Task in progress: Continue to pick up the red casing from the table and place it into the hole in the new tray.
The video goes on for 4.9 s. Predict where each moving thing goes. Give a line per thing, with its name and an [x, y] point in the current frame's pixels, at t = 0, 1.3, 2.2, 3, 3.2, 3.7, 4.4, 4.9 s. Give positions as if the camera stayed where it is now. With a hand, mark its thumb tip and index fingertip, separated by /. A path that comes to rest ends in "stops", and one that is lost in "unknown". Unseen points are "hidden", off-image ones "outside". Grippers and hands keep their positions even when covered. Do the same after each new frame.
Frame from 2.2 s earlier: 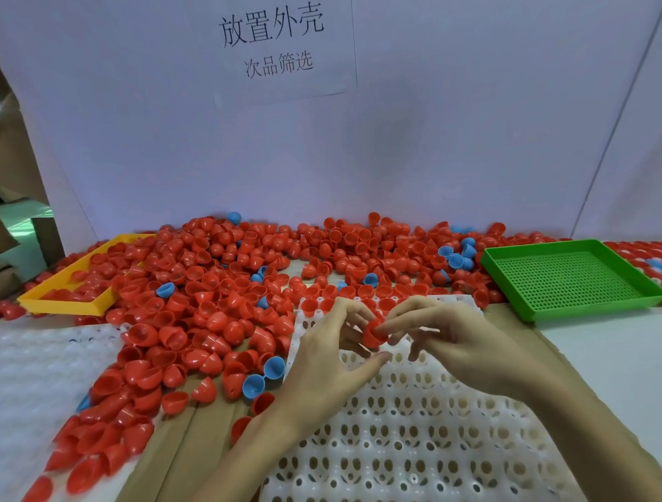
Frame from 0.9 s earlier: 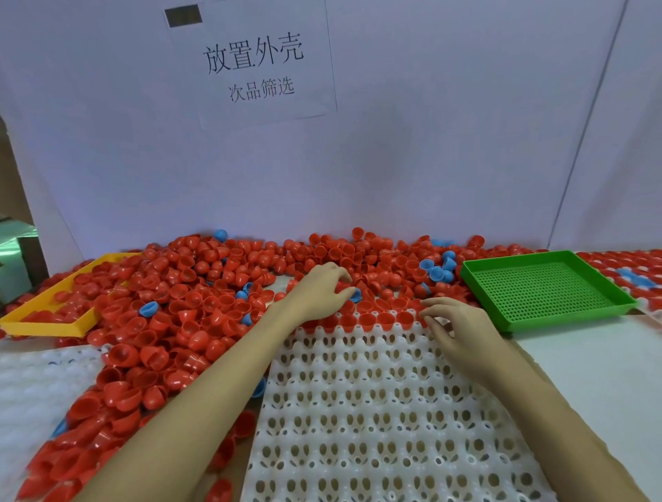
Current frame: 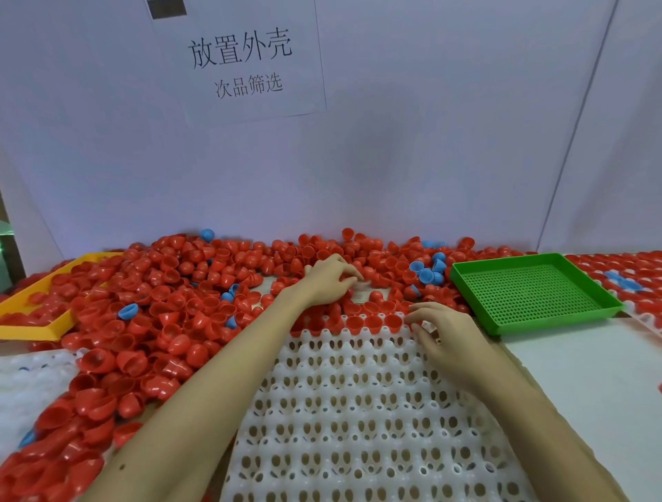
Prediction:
red plastic casing: hidden [347, 331] [307, 353] [412, 307] [432, 316] [431, 319] hidden hidden
left hand: [355, 277]/[362, 280] [320, 329]/[334, 337] [308, 316]/[341, 310] [336, 332]/[349, 335] [339, 344]/[355, 371] [343, 350]/[357, 380] [350, 275]/[340, 282] [349, 312]/[349, 301]
right hand: [415, 324]/[403, 317] [360, 342]/[354, 345] [330, 351]/[318, 331] [408, 314]/[401, 302] [438, 308]/[428, 296] [436, 318]/[428, 314] [418, 312]/[408, 307] [390, 326]/[382, 300]

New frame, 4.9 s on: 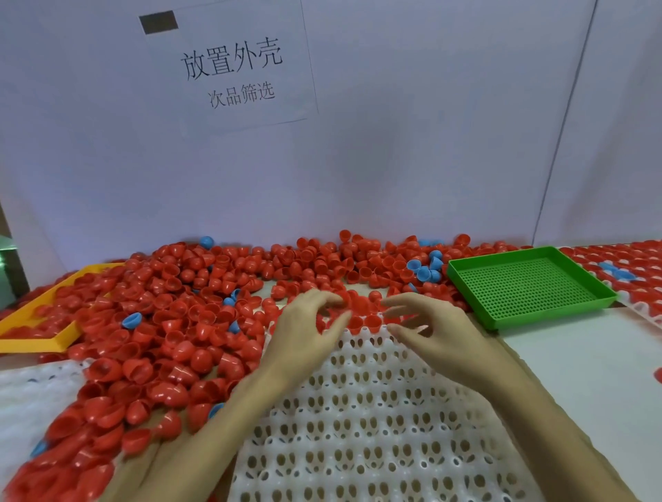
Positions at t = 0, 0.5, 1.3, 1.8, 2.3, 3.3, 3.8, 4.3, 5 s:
red plastic casing: [339, 302] [364, 346] [274, 343] stops
red plastic casing: hidden [340, 352] [274, 355] [273, 361] stops
red plastic casing: hidden hidden hidden hidden hidden [322, 354] [304, 329] [294, 340] hidden
red plastic casing: hidden hidden hidden hidden hidden [296, 368] [263, 359] [288, 357] hidden
left hand: [348, 312]/[348, 302] [350, 360]/[341, 360] [291, 355]/[268, 358] [229, 327]/[226, 307] [219, 336]/[230, 315] [334, 374]/[320, 333] [300, 340]/[292, 338] [305, 360]/[301, 354] [299, 354]/[306, 345]
right hand: [388, 325]/[379, 299] [356, 362]/[349, 336] [366, 346]/[353, 337] [368, 346]/[353, 344] [367, 346]/[352, 346] [333, 369]/[325, 348] [336, 356]/[328, 336] [344, 352]/[330, 339] [344, 355]/[330, 349]

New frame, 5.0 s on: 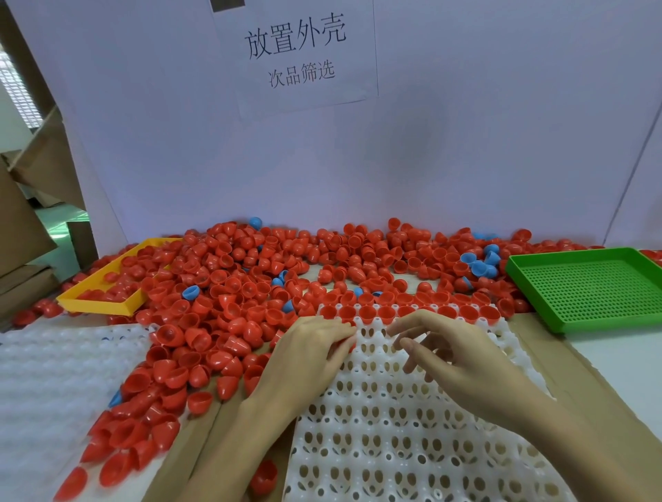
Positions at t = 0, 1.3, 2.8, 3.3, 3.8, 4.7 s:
red plastic casing: hidden hidden [390, 321] [405, 316] [391, 319] [367, 324]
red plastic casing: hidden hidden [365, 330] [388, 340] [365, 339] [368, 344]
left hand: [353, 338]/[360, 330] [250, 294]/[248, 287] [380, 326]/[385, 311] [387, 350]/[386, 341] [372, 346]/[364, 336] [246, 307]/[237, 303]
right hand: [404, 343]/[390, 336] [404, 345]/[389, 343] [388, 346]/[389, 307] [405, 331]/[396, 310] [407, 330]/[404, 286] [406, 336]/[400, 294]

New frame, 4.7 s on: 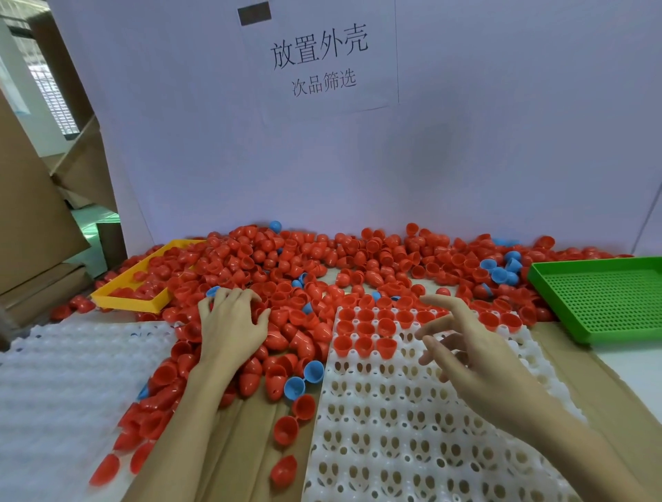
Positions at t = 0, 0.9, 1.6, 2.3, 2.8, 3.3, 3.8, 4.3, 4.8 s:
red plastic casing: hidden [366, 304] [419, 328] [423, 339] [409, 347] stops
red plastic casing: hidden hidden [392, 324] [368, 346] [407, 330] stops
red plastic casing: hidden hidden hidden hidden hidden hidden [363, 298] [417, 336] [429, 327]
red plastic casing: hidden hidden hidden hidden hidden hidden hidden [390, 333] [403, 325]
left hand: [266, 308]/[258, 304] [363, 313]/[363, 303] [397, 337]/[390, 308] [385, 350]/[386, 350] [336, 315]/[339, 309] [282, 320]/[283, 310] [341, 312]/[345, 307] [394, 349]/[381, 314] [336, 319]/[338, 298]
right hand: [426, 340]/[420, 299] [417, 344]/[403, 301] [415, 345]/[406, 307] [419, 352]/[413, 339] [413, 355]/[400, 321] [415, 354]/[402, 324] [419, 340]/[405, 312] [407, 349]/[399, 325] [415, 337]/[413, 317]

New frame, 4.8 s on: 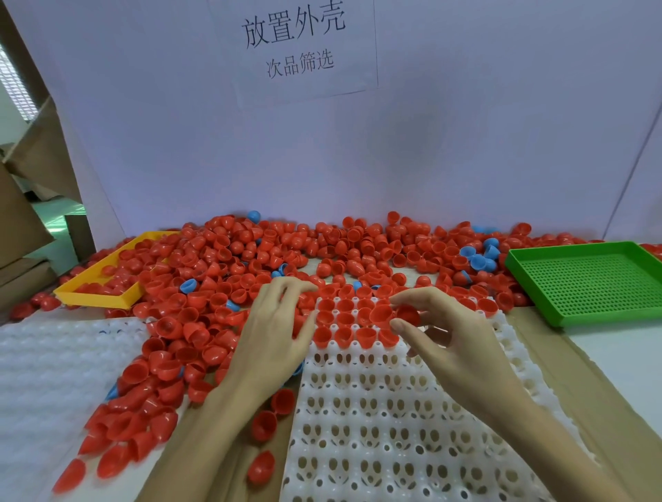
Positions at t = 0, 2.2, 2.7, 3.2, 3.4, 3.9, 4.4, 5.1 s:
red plastic casing: hidden [246, 280] [273, 258] [381, 331] [359, 317] hidden hidden hidden
left hand: [315, 311]/[317, 289] [233, 287]/[246, 271] [281, 264]/[272, 247] [385, 342]/[374, 309] [365, 326]/[363, 300] [260, 301]/[258, 279] [250, 290]/[263, 275] [371, 335]/[385, 320]
right hand: [393, 327]/[391, 306] [397, 336]/[374, 339] [399, 330]/[376, 326] [382, 333]/[377, 312] [389, 325]/[385, 301] [409, 319]/[395, 310] [410, 318]/[395, 312] [398, 319]/[390, 301]

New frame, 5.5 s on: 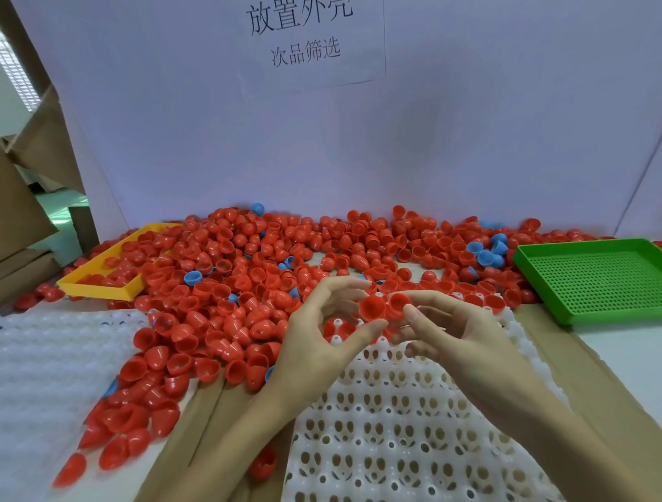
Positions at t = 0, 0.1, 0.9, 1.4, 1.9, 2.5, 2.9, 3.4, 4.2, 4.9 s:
red plastic casing: [398, 306] [401, 305] [403, 339] [416, 332] hidden hidden hidden hidden hidden [417, 331]
red plastic casing: [372, 308] [373, 304] [385, 325] [396, 333] hidden hidden hidden hidden hidden hidden
red plastic casing: hidden hidden hidden hidden hidden hidden hidden [395, 291] [403, 343] [440, 332]
red plastic casing: hidden hidden hidden hidden hidden hidden hidden [372, 298] [386, 324] [378, 334]
left hand: [381, 321]/[366, 283] [379, 320]/[366, 285] [374, 325]/[382, 299] [393, 355]/[400, 320] [391, 352]/[388, 308] [355, 251]/[355, 246] [365, 244]/[354, 231] [400, 299]/[402, 281] [396, 337]/[382, 304] [387, 353]/[391, 348]
right hand: [405, 309]/[391, 297] [403, 312]/[393, 297] [407, 335]/[398, 326] [431, 325]/[406, 309] [395, 346]/[383, 302] [391, 351]/[382, 311] [393, 341]/[383, 312] [406, 306]/[410, 267] [403, 338]/[391, 318] [448, 306]/[443, 295]

